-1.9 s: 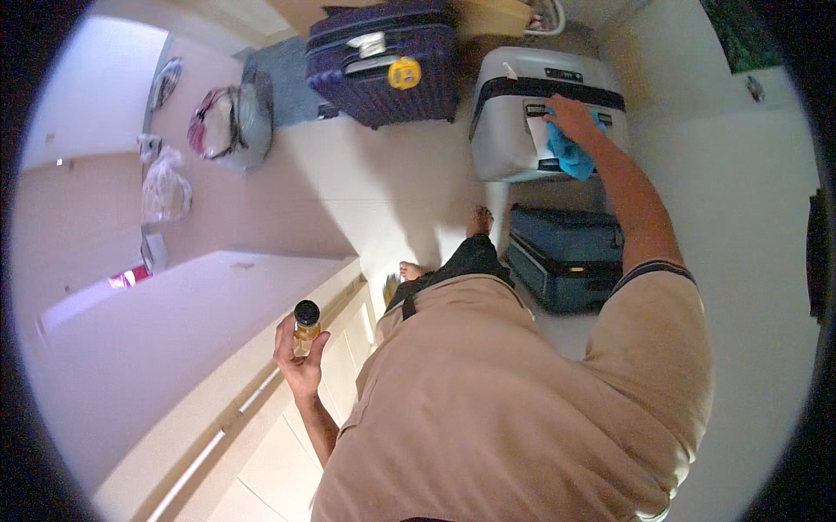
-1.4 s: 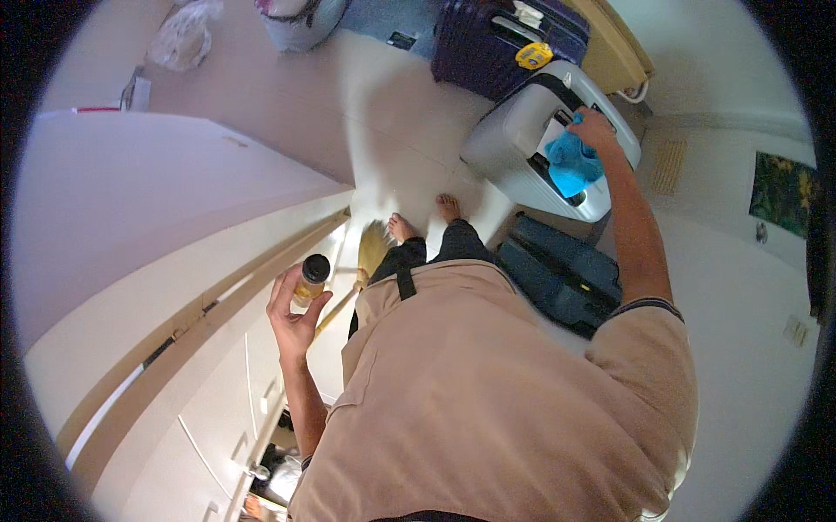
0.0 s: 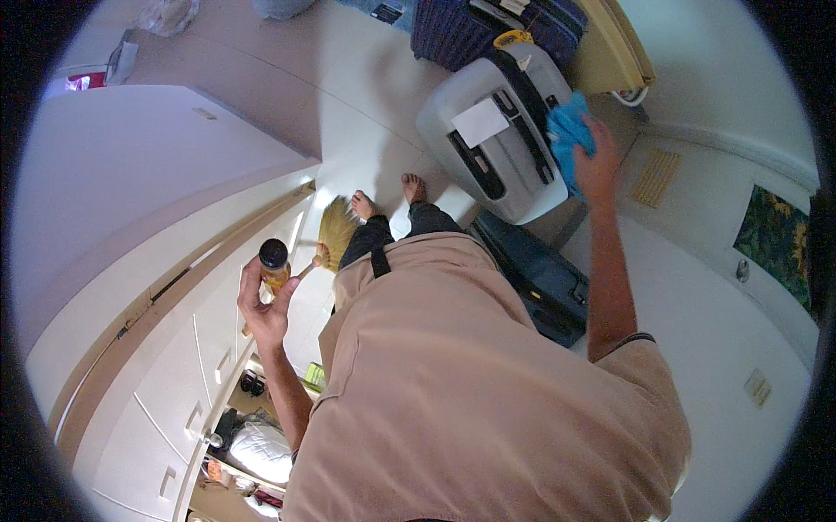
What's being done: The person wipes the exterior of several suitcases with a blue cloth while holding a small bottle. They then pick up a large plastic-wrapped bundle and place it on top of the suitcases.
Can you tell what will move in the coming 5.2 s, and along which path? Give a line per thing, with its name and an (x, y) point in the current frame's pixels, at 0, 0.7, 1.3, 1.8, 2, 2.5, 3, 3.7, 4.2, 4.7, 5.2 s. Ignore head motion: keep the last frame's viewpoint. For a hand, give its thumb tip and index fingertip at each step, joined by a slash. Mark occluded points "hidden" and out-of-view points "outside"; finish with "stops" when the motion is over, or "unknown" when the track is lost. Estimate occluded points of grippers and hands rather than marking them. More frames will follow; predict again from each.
small amber bottle with black cap: (274, 265) (252, 303) (233, 312) (218, 327) (213, 372) (249, 457) (295, 498) outside outside outside (305, 521)
blue cloth: (568, 137) (564, 150) (581, 144) (560, 149) (560, 153) (496, 154) (327, 176) outside outside (279, 468) (251, 466)
silver suitcase: (500, 133) (502, 133) (489, 137) (496, 141) (499, 136) (409, 119) (320, 248) (317, 474) (315, 497) (286, 483) (251, 484)
left hand: (298, 278)/(272, 255) (266, 315)/(244, 294) (249, 323)/(227, 305) (241, 331)/(219, 321) (230, 371)/(209, 366) (250, 451)/(243, 458) (294, 494)/(293, 500) outside outside (334, 520)/outside (305, 516)/(296, 521)
right hand: (579, 147)/(583, 116) (563, 167)/(567, 153) (584, 163)/(596, 141) (536, 142)/(549, 123) (533, 134)/(542, 115) (486, 112)/(489, 85) (383, 215)/(361, 179) (340, 519)/(316, 516) outside (278, 472)/(263, 458) (234, 468)/(233, 460)

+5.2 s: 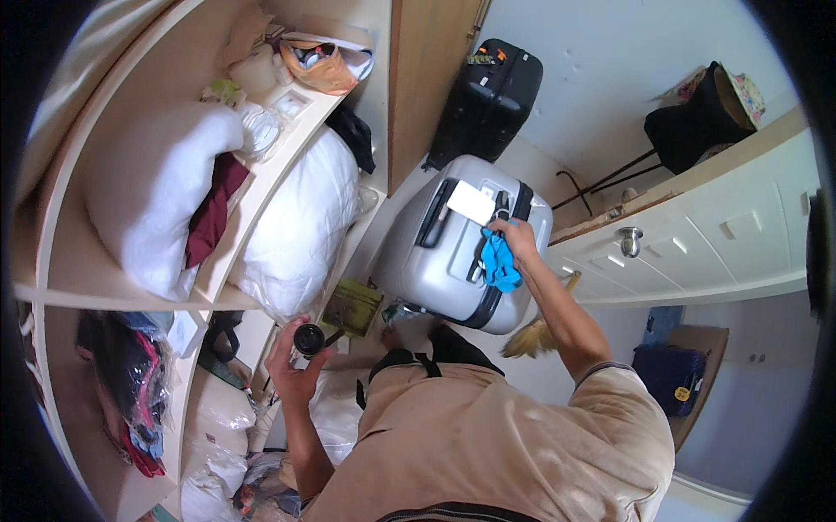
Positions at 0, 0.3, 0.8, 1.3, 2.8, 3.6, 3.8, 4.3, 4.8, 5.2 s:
small amber bottle with black cap: (304, 347) (319, 287) (344, 203) (361, 132) (431, 109) (418, 119) (456, 146) (574, 291) (609, 356) (652, 328)
blue cloth: (499, 261) (499, 229) (528, 199) (557, 169) (553, 118) (482, 261) (483, 312) (503, 383) (573, 360) (586, 385)
silver suitcase: (461, 244) (480, 221) (507, 199) (527, 172) (538, 127) (536, 135) (536, 135) (536, 135) (536, 135) hidden
left hand: (331, 349)/(301, 319) (344, 294)/(318, 259) (363, 213)/(347, 178) (374, 149)/(369, 113) (439, 125)/(432, 101) (422, 137)/(429, 113) (449, 161)/(464, 136) (560, 304)/(584, 285) (596, 363)/(617, 348) (644, 333)/(655, 323)
right hand: (492, 226)/(495, 229) (500, 193)/(500, 200) (534, 169)/(537, 181) (563, 142)/(569, 155) (552, 100)/(559, 108) (491, 252)/(496, 252) (496, 301)/(500, 303) (519, 379)/(523, 379) (580, 354)/(582, 352) (597, 377)/(599, 380)

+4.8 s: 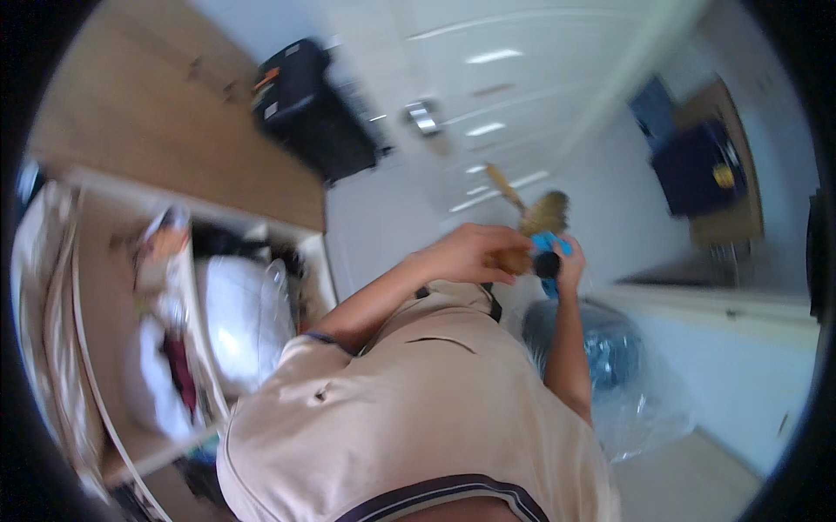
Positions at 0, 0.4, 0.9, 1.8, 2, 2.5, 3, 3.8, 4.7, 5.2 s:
small amber bottle with black cap: (522, 262) (602, 162) (682, 127) (743, 154) (726, 144) (710, 119) (714, 130) (711, 125) (705, 128) (720, 169)
blue cloth: (551, 254) (603, 259) (649, 252) (669, 294) (682, 295) (750, 185) (732, 155) (737, 175) (735, 180) (708, 112)
purple suitcase with yellow tag: (699, 170) (699, 170) (699, 170) (714, 159) (703, 160) (706, 159) (711, 153) stops
left hand: (507, 282)/(527, 245) (594, 178)/(602, 153) (683, 141)/(684, 124) (739, 150)/(741, 149) (725, 143)/(725, 141) (711, 125)/(711, 118) (717, 138)/(716, 129) (714, 133)/(712, 123) (710, 131)/(701, 132) (724, 176)/(717, 165)
right hand: (554, 244)/(558, 238) (610, 243)/(621, 241) (662, 247)/(661, 248) (677, 298)/(679, 307) (689, 298)/(689, 303) (752, 189)/(755, 190) (727, 153)/(728, 147) (735, 181)/(737, 172) (736, 183)/(739, 176) (710, 122)/(705, 115)

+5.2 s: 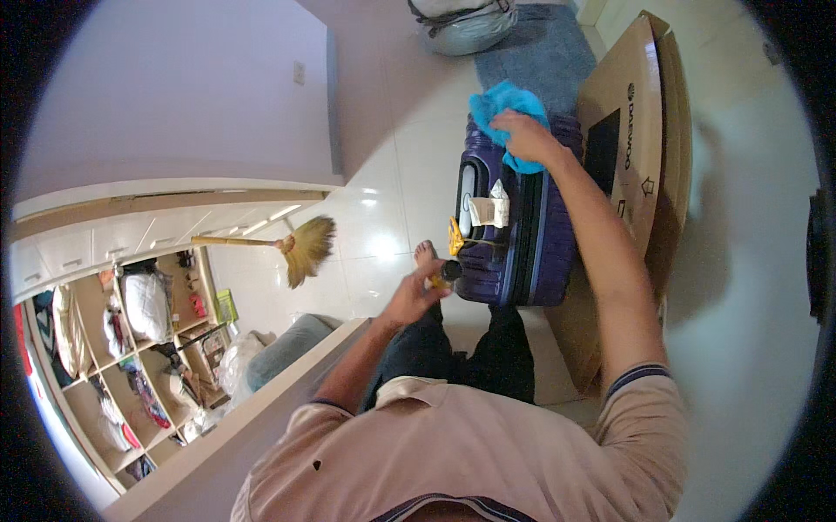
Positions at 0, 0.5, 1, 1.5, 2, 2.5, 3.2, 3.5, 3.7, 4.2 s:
small amber bottle with black cap: (441, 275) (450, 320) (428, 306) (451, 310) (412, 300) (375, 322) (382, 328) (382, 326) (385, 326) (376, 332)
blue cloth: (509, 120) (486, 137) (516, 295) (577, 167) (576, 203) (443, 257) (465, 226) (475, 132) (462, 183) (476, 149)
left hand: (448, 292)/(446, 263) (461, 331)/(452, 307) (442, 316)/(432, 296) (461, 325)/(453, 306) (425, 315)/(417, 299) (389, 329)/(378, 313) (395, 337)/(387, 323) (397, 332)/(388, 324) (399, 333)/(389, 324) (390, 337)/(381, 329)
right hand: (509, 144)/(492, 129) (517, 143)/(497, 143) (522, 323)/(514, 306) (574, 198)/(565, 171) (590, 242)/(579, 210) (463, 291)/(443, 274) (496, 226)/(476, 232) (497, 162)/(484, 166) (485, 186)/(480, 192) (500, 172)/(488, 179)

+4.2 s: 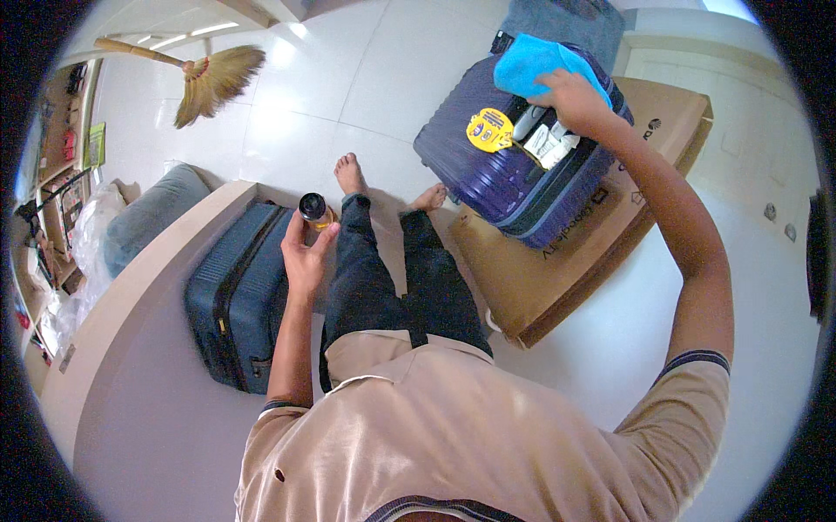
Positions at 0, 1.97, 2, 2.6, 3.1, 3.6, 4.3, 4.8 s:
small amber bottle with black cap: (316, 213) (323, 214) (323, 214) (322, 199) (331, 196) (323, 193) (327, 182) (449, 82)
blue cloth: (545, 69) (536, 18) (541, 24) (482, 112) (548, 82) (499, 36) (504, 150) (575, 217)
left hand: (336, 225)/(323, 210) (341, 225)/(329, 212) (341, 225)/(329, 213) (340, 210)/(328, 196) (348, 207)/(334, 192) (342, 204)/(329, 190) (344, 193)/(332, 178) (465, 103)/(451, 74)
right hand: (553, 105)/(533, 100) (511, 48)/(511, 43) (516, 56)/(516, 51) (473, 99)/(450, 96) (521, 115)/(520, 111) (496, 43)/(474, 36) (515, 180)/(495, 168) (564, 213)/(582, 195)

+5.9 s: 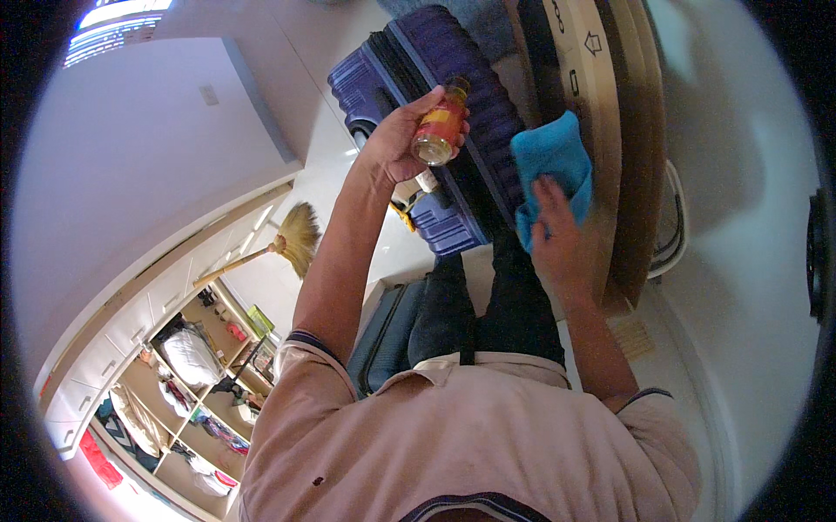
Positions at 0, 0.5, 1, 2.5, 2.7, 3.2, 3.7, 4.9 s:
small amber bottle with black cap: (441, 124) (367, 139) (321, 189) (338, 250) (337, 267) (354, 261) (325, 278) (281, 129)
blue cloth: (553, 172) (458, 27) (564, 220) (436, 171) (444, 170) (444, 159) (355, 22) (473, 206)
purple suitcase with yellow tag: (431, 128) (440, 138) (441, 130) (441, 130) (441, 130) (441, 130) (441, 130) (411, 154)
left hand: (434, 88)/(462, 110) (359, 137)/(368, 120) (330, 193)/(314, 173) (344, 258)/(334, 242) (342, 271)/(334, 263) (360, 265)/(350, 255) (331, 282)/(324, 274) (293, 125)/(269, 125)
right hand: (544, 216)/(539, 178) (417, 24)/(404, 8) (562, 236)/(559, 206) (433, 186)/(440, 181) (439, 189)/(447, 185) (441, 177)/(448, 175) (374, 44)/(380, 38) (476, 206)/(476, 168)

